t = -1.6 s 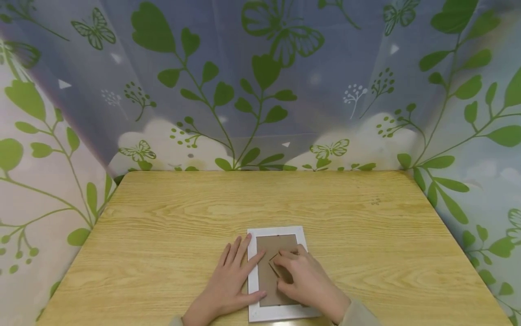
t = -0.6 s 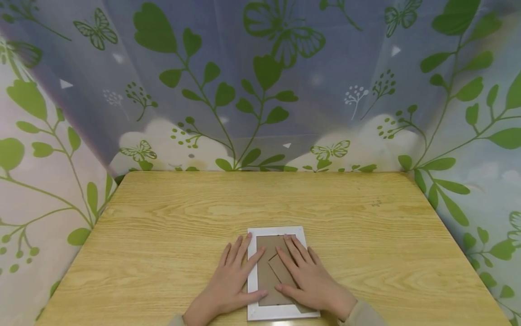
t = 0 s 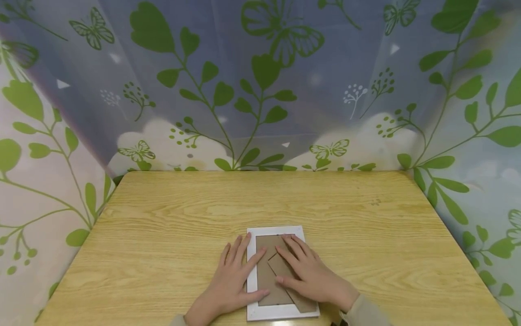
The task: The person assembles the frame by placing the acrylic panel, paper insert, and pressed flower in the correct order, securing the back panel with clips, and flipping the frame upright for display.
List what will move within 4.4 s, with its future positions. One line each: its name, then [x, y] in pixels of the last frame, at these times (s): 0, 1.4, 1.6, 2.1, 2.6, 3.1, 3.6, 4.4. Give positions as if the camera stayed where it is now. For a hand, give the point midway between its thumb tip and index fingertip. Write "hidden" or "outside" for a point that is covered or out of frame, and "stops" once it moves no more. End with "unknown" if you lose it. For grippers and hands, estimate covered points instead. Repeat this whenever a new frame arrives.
right hand: [277, 255] [278, 229] [278, 230] [278, 230] [276, 227] [282, 238] [284, 265] [281, 265]

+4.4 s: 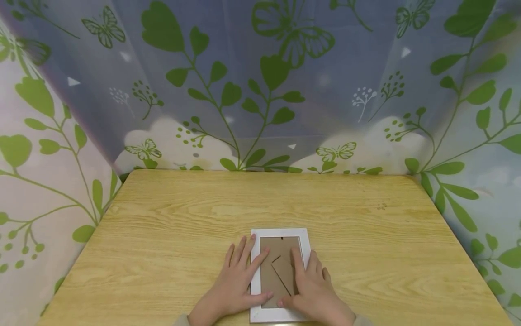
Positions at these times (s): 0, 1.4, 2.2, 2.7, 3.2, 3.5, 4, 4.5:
white picture frame: [283, 273] [284, 273] [285, 252] [281, 230] [280, 221] [280, 221] [278, 218] [277, 214]
right hand: [285, 267] [295, 250] [301, 230] [297, 211] [300, 202] [296, 207] [294, 208] [284, 204]

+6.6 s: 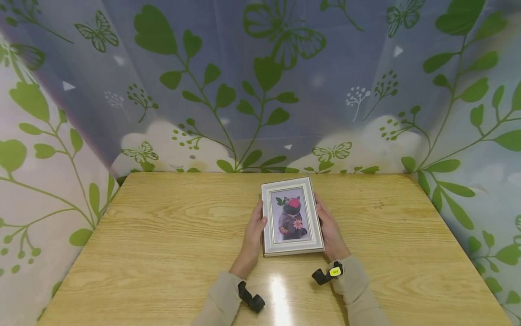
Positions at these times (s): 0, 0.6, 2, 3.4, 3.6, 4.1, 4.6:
white picture frame: [291, 216] [288, 214] [283, 206] [272, 202] [269, 206] stops
left hand: [264, 206] [264, 208] [259, 212] [267, 188] [272, 193] [272, 197] [271, 197]
right hand: [313, 195] [313, 194] [310, 194] [275, 223] [271, 225] [271, 226] [278, 215]

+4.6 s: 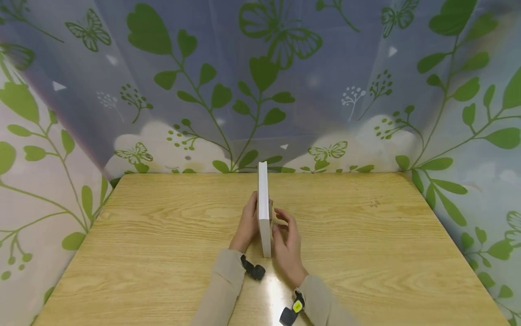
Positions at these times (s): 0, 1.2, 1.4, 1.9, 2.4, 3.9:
white picture frame: [265, 208] [265, 208] [265, 208] [266, 208] [272, 205] [285, 203]
left hand: [268, 197] [266, 198] [267, 198] [267, 197] [266, 195] [257, 213]

